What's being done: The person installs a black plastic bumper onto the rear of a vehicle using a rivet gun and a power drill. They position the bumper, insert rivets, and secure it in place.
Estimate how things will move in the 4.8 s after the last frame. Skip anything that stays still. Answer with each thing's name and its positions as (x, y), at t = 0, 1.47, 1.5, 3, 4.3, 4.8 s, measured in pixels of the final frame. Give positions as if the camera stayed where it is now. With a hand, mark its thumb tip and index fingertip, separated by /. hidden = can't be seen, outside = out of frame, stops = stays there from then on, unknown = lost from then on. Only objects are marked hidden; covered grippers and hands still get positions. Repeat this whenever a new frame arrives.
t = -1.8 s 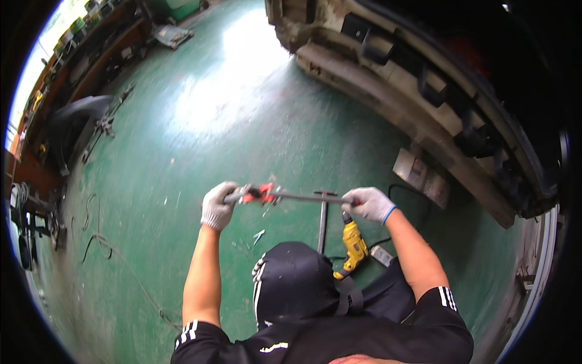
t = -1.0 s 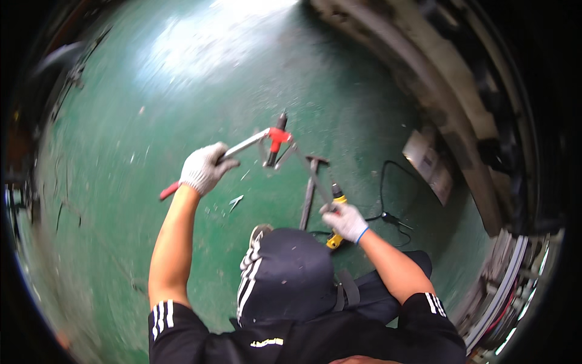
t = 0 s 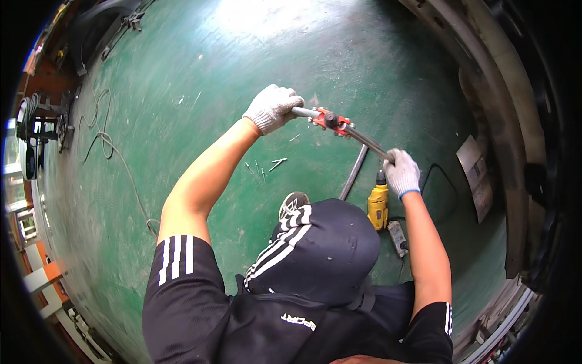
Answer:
red long-handled rivet gun: (331, 122) (330, 121) (331, 121) (324, 116) (408, 139) (508, 263)
silver blind rivet: hidden hidden hidden hidden (425, 114) (529, 250)
left hand: (300, 116)/(297, 110) (316, 113)/(321, 103) (316, 113)/(320, 103) (327, 106)/(336, 99) (347, 133)/(336, 123) (469, 264)/(466, 254)
right hand: (386, 162)/(388, 158) (341, 127)/(337, 121) (340, 127)/(337, 120) (340, 122)/(338, 117) (417, 177)/(416, 171) (488, 296)/(491, 283)

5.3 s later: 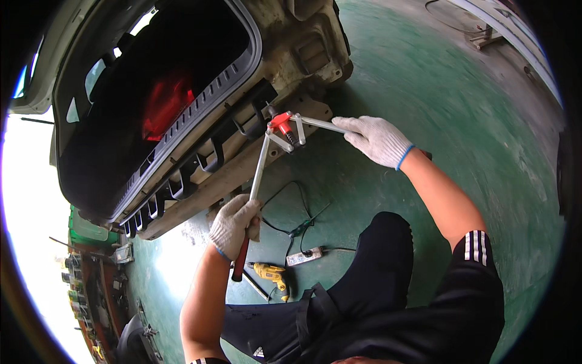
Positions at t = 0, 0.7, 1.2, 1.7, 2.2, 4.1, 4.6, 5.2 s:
red long-handled rivet gun: (281, 122) (274, 116) (276, 112) (273, 110) (278, 105) (310, 93) (206, 173) (206, 247)
left hand: (255, 203)/(262, 209) (232, 212)/(239, 177) (249, 177)/(244, 131) (138, 67)/(162, 106) (339, 222)/(330, 226) (378, 273)/(368, 271) (248, 256)/(249, 241) (201, 302)/(197, 313)
right hand: (349, 135)/(339, 121) (335, 133)/(329, 124) (318, 151)/(313, 146) (334, 187)/(319, 171) (334, 219)/(317, 201) (363, 203)/(357, 194) (301, 231)/(293, 212) (305, 248)/(300, 237)

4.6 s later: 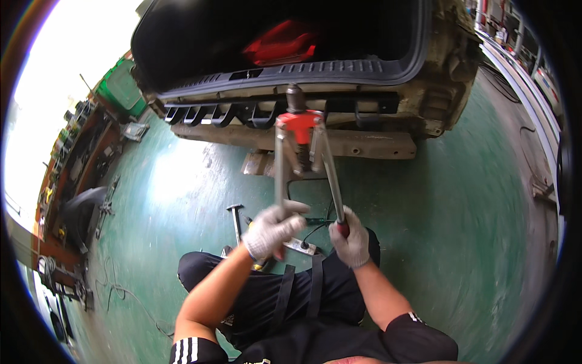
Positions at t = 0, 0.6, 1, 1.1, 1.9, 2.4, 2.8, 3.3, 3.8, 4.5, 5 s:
red long-handled rivet gun: (298, 122) (236, 179) (264, 153) (260, 165) (224, 231) (251, 224) (250, 233) (234, 236) (226, 233) (234, 229) (233, 232)
silver blind rivet: hidden hidden hidden hidden hidden hidden hidden (192, 266) (176, 212) (184, 217) (181, 221)
left hand: (284, 215)/(290, 203) (192, 223)/(179, 230) (217, 180)/(204, 181) (215, 188)/(203, 188) (209, 244)/(205, 243) (220, 244)/(218, 244) (229, 253)/(227, 249) (200, 266)/(201, 270) (179, 224)/(179, 216) (186, 219)/(185, 213) (184, 223)/(183, 218)
right hand: (336, 225)/(342, 206) (318, 239)/(319, 227) (327, 235)/(329, 229) (324, 239)/(329, 233) (283, 226)/(281, 223) (298, 228)/(297, 225) (290, 228)/(285, 225) (277, 235)/(279, 230) (277, 236)/(279, 232) (284, 233)/(280, 231) (284, 232)/(278, 229)

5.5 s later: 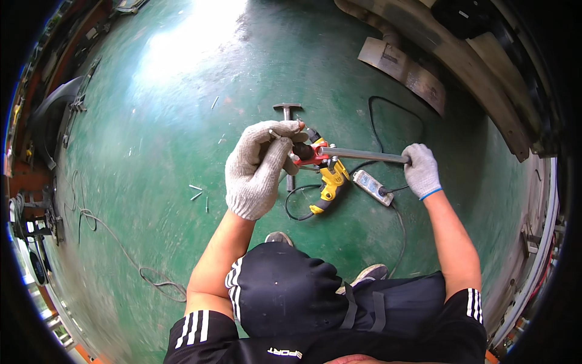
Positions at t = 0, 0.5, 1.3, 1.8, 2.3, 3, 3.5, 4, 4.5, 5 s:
red long-handled rivet gun: (311, 153) (325, 159) (355, 178) (358, 186) (350, 178) outside outside outside outside outside
silver blind rivet: (274, 134) (300, 145) (346, 156) (361, 171) (343, 165) outside outside hidden hidden hidden
left hand: (280, 139)/(288, 126) (304, 149)/(311, 140) (350, 163)/(354, 158) (359, 179)/(364, 175) (342, 177)/(346, 143) outside/(245, 4) outside unknown
right hand: (409, 162)/(407, 158) (421, 162)/(418, 159) (382, 192)/(383, 182) (385, 203)/(387, 194) (378, 199)/(378, 188) (408, 52)/(397, 36) (397, 8)/(383, 10) (380, 3)/outside (393, 68)/(358, 47) (362, 79)/(330, 94)

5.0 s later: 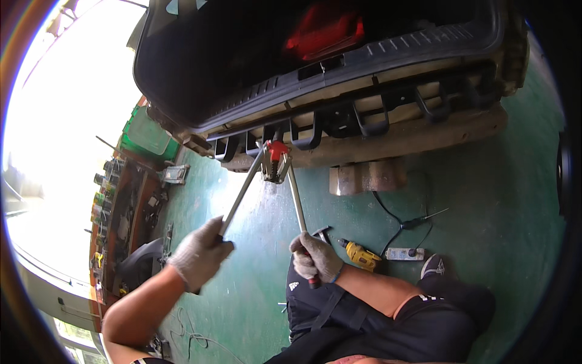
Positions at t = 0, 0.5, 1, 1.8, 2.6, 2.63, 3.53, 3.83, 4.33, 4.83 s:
red long-handled rivet gun: (276, 148) (273, 148) (270, 149) (267, 150) (232, 172) (233, 177) (309, 184) (302, 184) (316, 232) (332, 238)
left hand: (230, 248)/(228, 230) (220, 237)/(217, 226) (188, 209)/(194, 187) (236, 239)/(222, 209) (237, 267)/(233, 260) (236, 267)/(232, 261) (257, 222)/(252, 220) (262, 243)/(252, 242) (288, 254)/(282, 251) (300, 309)/(298, 310)
right hand: (305, 235)/(292, 253) (291, 233)/(281, 253) (314, 224)/(302, 245) (285, 232)/(269, 254) (293, 240)/(294, 243) (298, 238)/(302, 241) (381, 242)/(381, 236) (370, 234)/(371, 226) (309, 244)/(306, 232) (332, 247)/(335, 240)

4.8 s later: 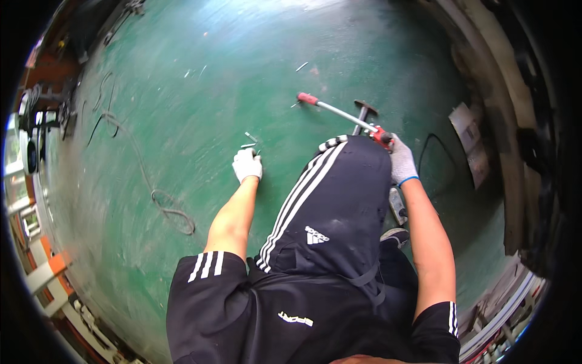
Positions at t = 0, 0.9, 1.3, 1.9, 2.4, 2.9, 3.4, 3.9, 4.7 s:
red long-handled rivet gun: (381, 136) (364, 123) (364, 118) (366, 118) (353, 107) (386, 115) (412, 131) (426, 141) (248, 38)
silver blind rivet: hidden (372, 118) (374, 112) hidden hidden hidden (417, 104) (438, 114) hidden
left hand: (258, 157)/(254, 155) (379, 104)/(374, 107) (379, 101)/(374, 105) (374, 104)/(365, 106) (366, 86)/(360, 93) (383, 87)/(378, 91) (376, 123)/(364, 120) (402, 149)/(387, 143) (234, 65)/(235, 67)
right hand: (373, 145)/(379, 140) (360, 134)/(371, 128) (361, 130)/(371, 124) (361, 127)/(367, 125) (345, 123)/(357, 116) (387, 132)/(392, 126) (422, 161)/(426, 147) (444, 194)/(460, 174) (417, 227)/(423, 220)

